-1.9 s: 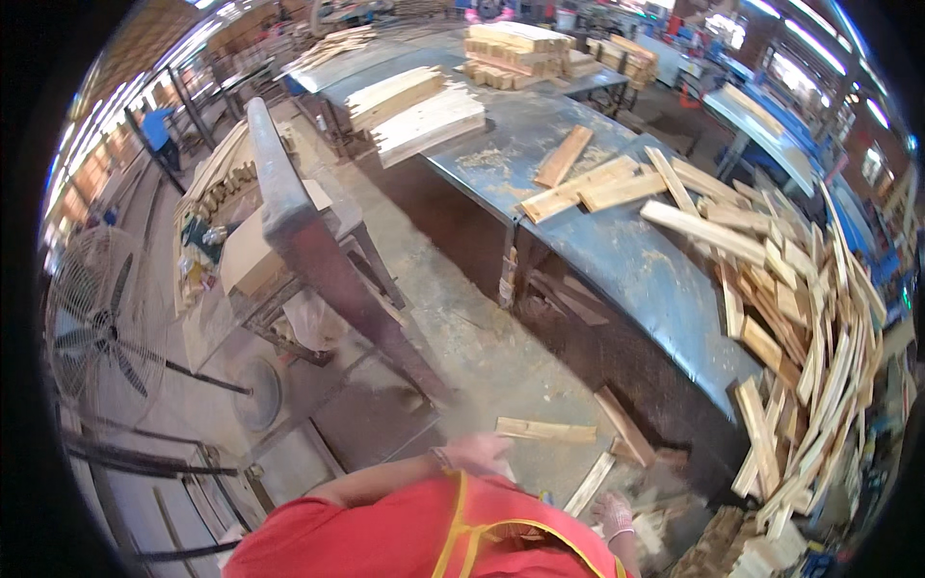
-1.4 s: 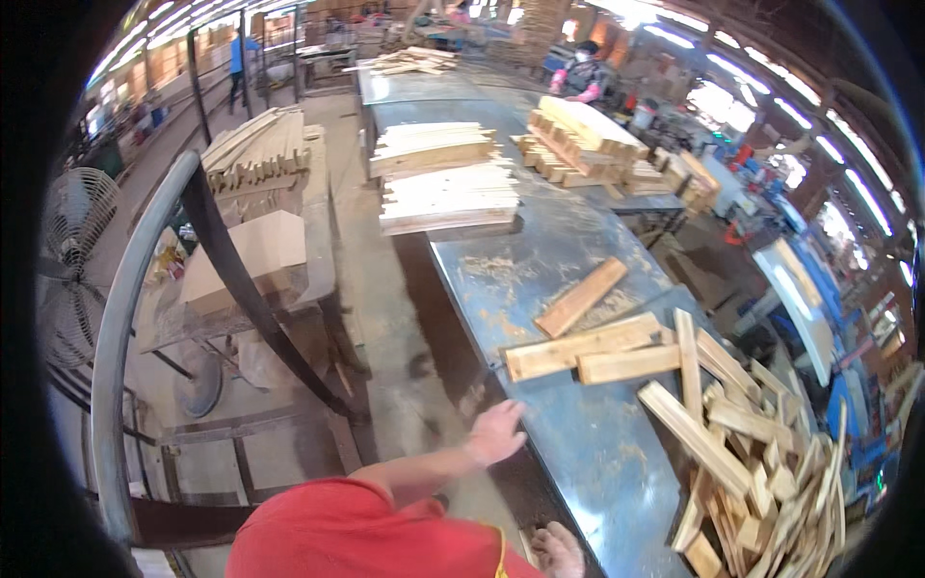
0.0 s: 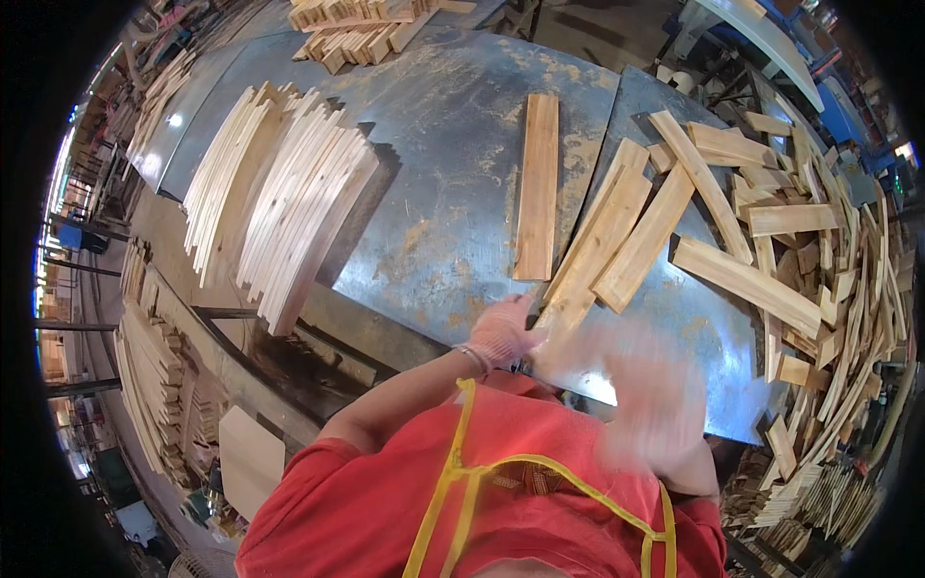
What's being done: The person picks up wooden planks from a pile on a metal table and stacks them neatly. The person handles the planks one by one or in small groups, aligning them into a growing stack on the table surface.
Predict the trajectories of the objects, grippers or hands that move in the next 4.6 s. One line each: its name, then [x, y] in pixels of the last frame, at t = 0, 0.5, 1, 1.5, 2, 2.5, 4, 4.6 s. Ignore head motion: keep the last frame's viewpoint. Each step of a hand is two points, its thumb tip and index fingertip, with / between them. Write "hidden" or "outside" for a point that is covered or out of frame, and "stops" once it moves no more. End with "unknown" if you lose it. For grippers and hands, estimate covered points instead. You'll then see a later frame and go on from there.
pale wooden plank: [597, 260] [597, 238] [426, 216] [384, 201] [360, 230] [360, 230] hidden hidden
yellowish wooden plank: [593, 224] [608, 243] [397, 211] [368, 190] [371, 202] [248, 160] [237, 187] [237, 187]
brownish wooden plank: [538, 188] [538, 188] [538, 188] [538, 188] [522, 198] [352, 222] [352, 222] hidden
light tan wooden plank: [645, 238] [654, 241] [602, 216] [602, 216] [602, 216] [602, 216] [503, 213] [337, 233]
left hand: [539, 335]/[531, 307] [549, 321]/[547, 316] [386, 307]/[381, 304] [334, 281]/[326, 249] [361, 258]/[371, 228] [245, 211]/[248, 193] [497, 294]/[490, 261] [396, 286]/[374, 247]
right hand: [601, 383]/[590, 324] [643, 266]/[631, 262] [400, 279]/[416, 250] [453, 209]/[479, 183] [514, 232]/[529, 204] [366, 262]/[375, 244] [509, 257]/[500, 252] [414, 230]/[416, 224]

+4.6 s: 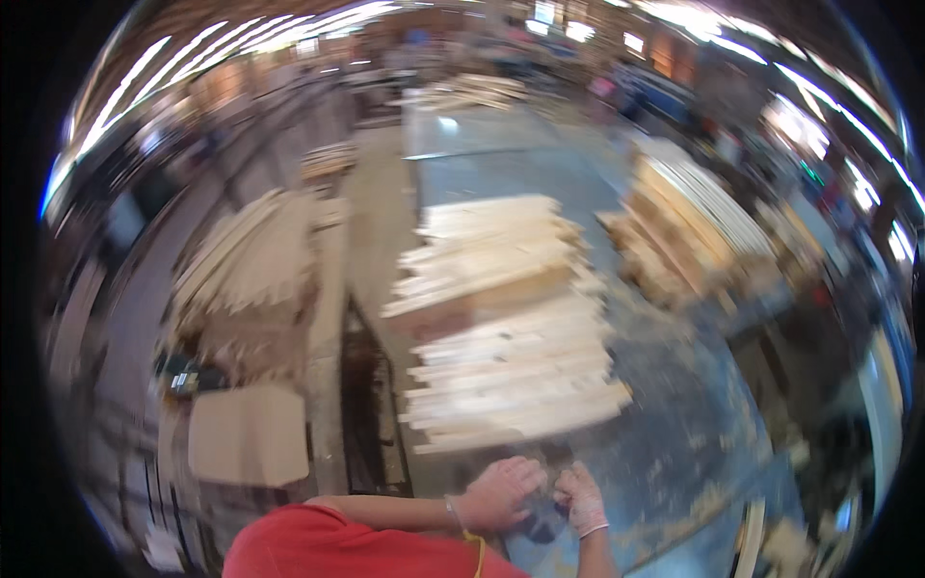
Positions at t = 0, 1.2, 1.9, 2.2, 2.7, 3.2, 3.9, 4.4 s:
smooth wooden plank: hidden outside [655, 543] [587, 496] [534, 449] [534, 449] hidden hidden
knotty wooden plank: hidden outside outside outside outside [582, 489] [520, 447] [520, 447]
golden wooden plank: hidden hidden [672, 545] [672, 545] [672, 545] [662, 547] [545, 490] [516, 460]
orange-edged wooden plank: hidden hidden hidden hidden hidden hidden [529, 423] [534, 399]
left hand: [526, 506]/[541, 471] outside outside/[619, 556] [535, 527]/[545, 505] [566, 558]/[578, 523] [530, 501]/[548, 482] [431, 449]/[430, 459] [426, 362]/[456, 403]
right hand: [564, 470]/[566, 464] outside [619, 558]/[609, 561] [659, 564]/[682, 557] outside [685, 529]/[721, 529] [545, 481]/[560, 470] [529, 457]/[539, 447]

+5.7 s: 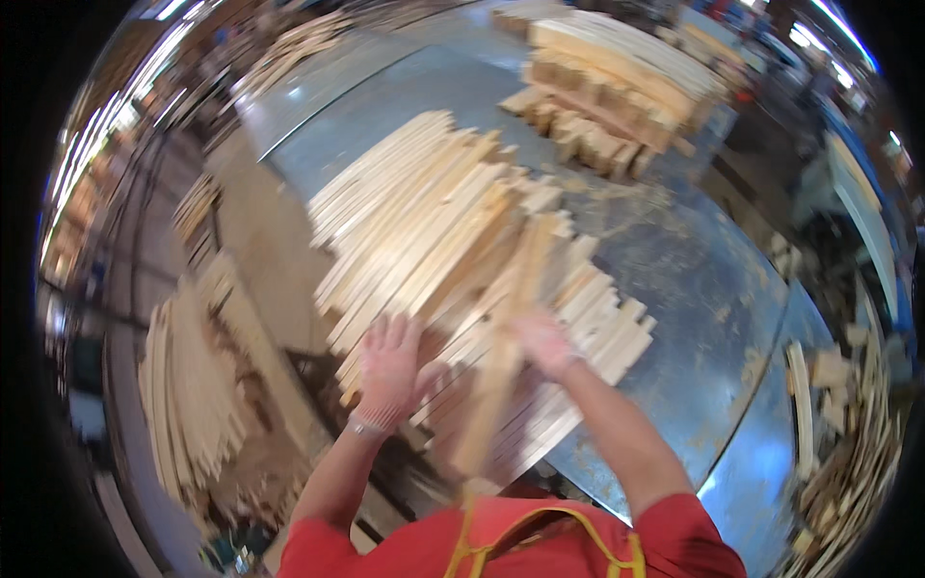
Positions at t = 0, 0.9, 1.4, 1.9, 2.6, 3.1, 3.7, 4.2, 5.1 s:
long knotty wooden plank: hidden [745, 529] [745, 529] [745, 529] [745, 529] [745, 529] [745, 529] [746, 523] [730, 455]
wide wooden plank: hidden [833, 358] [825, 361] [805, 390] [697, 393] [635, 382] [610, 399] [610, 399] hidden
pair of wooden planks: hidden [839, 403] [826, 403] [832, 404] [708, 401] [647, 391] [617, 412] [617, 412] hidden
tan wooden plank: hidden [799, 341] [799, 341] [799, 341] [799, 341] [799, 341] [781, 399] [649, 406] [652, 391]
left hand: [437, 365]/[415, 320] [716, 379]/[738, 343] [816, 350]/[810, 329] [795, 431]/[790, 414] [655, 476]/[648, 429] [591, 468]/[570, 424] [636, 491]/[637, 460] [620, 476]/[616, 457] [649, 456]/[665, 423]
right hand: [510, 338]/[505, 333] [823, 426]/[819, 424] [836, 401]/[824, 406] [812, 413]/[809, 414] [626, 507]/[626, 485] [611, 439]/[611, 414] [769, 428]/[786, 421] [708, 523]/[721, 498] [751, 487]/[750, 474]

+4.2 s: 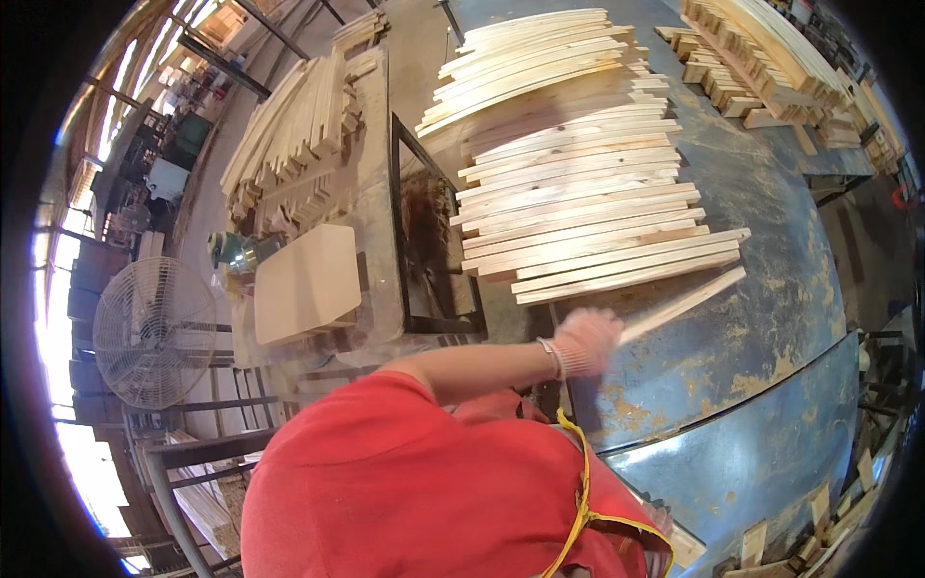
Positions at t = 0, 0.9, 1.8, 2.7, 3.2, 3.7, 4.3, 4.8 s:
long knotty wooden plank: [668, 532] [714, 347] hidden hidden hidden hidden hidden hidden
tan wooden plank: [665, 314] [671, 262] hidden hidden hidden hidden hidden hidden
bunch of wooden planks: hidden hidden outside [703, 449] [698, 408] [692, 403] [683, 364] [693, 374]
dark yellow wooden plank: hidden hidden hidden hidden [686, 414] [671, 420] [655, 366] [655, 366]
left hand: [598, 352]/[607, 335] [636, 348]/[669, 320] outside [614, 447]/[624, 419] [651, 414]/[660, 385] [631, 412]/[649, 375] [608, 378]/[631, 358] [578, 330]/[605, 307]
right hand: [635, 510]/[665, 491] [698, 503]/[706, 492] outside [667, 475]/[689, 477] [673, 445]/[697, 436] [669, 448]/[692, 433] [649, 377]/[696, 380] [631, 370]/[674, 364]

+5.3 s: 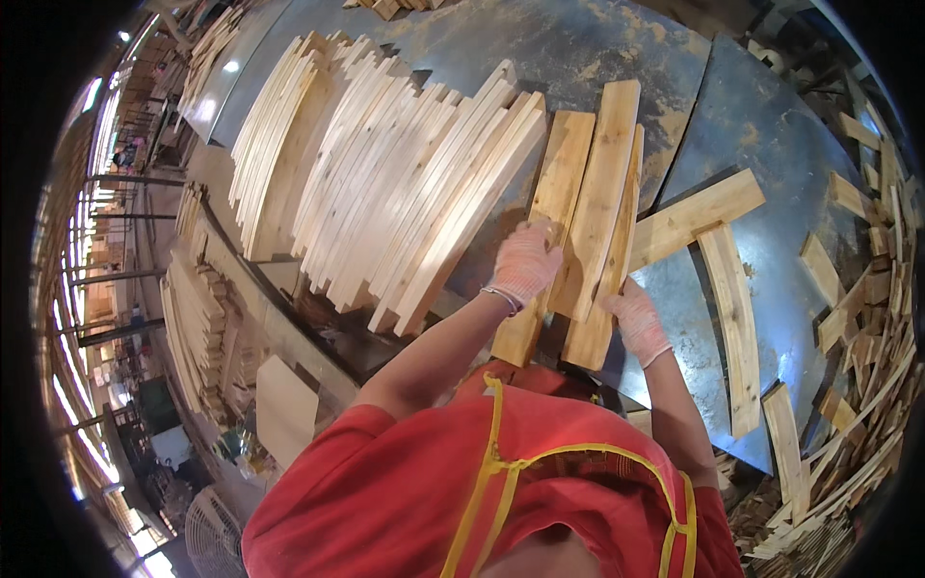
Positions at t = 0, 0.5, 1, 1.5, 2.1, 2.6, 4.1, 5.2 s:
bunch of wooden planks: [607, 224] [576, 189] [572, 203] [579, 192] [513, 199] [521, 202] [509, 199] hidden
dark yellow wooden plank: [546, 231] [533, 212] [519, 229] [475, 245] [368, 189] [274, 166] [279, 203] hidden
flat yellowish wooden plank: [691, 220] [691, 220] [691, 220] [691, 220] [691, 220] [691, 220] [617, 264] hidden
left hand: [556, 251]/[542, 224] [544, 323]/[524, 270] [498, 313]/[520, 265] [449, 335]/[484, 290] [373, 263]/[372, 243] [297, 221]/[293, 224] [570, 348]/[562, 314] [430, 168]/[423, 162]
right hand: [599, 295]/[600, 276] [556, 236]/[600, 210] [547, 250]/[573, 231] [562, 207]/[589, 200] [508, 244]/[523, 236] [491, 233]/[516, 221] [622, 257]/[619, 241] [534, 212]/[550, 182]

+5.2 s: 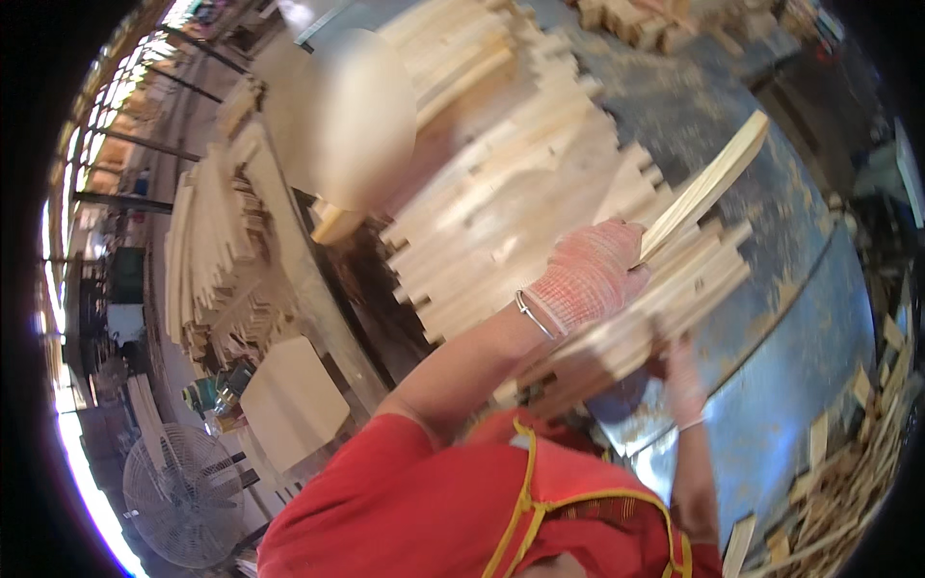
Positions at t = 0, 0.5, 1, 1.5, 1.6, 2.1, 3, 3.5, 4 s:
thick wooden plank: hidden [755, 570] outside [748, 567] [738, 568] [750, 545] [709, 398] hidden hidden
bundle of wide wooden planks: hidden hidden hidden hidden hidden hidden hidden [856, 505] [844, 469]
left hand: [633, 259]/[618, 240] [398, 165]/[394, 124] [661, 441]/[708, 423] [681, 515]/[707, 498] [676, 513]/[702, 498] [691, 517]/[708, 470] [608, 375]/[633, 335] [871, 464]/[881, 432] [875, 468]/[874, 444]
right hand: [679, 335]/[695, 308] [671, 437]/[680, 424] [726, 541]/[746, 528] [784, 532]/[791, 541] [787, 518]/[796, 523] [709, 452]/[702, 438] [723, 459]/[725, 437] [800, 550]/[797, 544] [802, 519]/[805, 517]

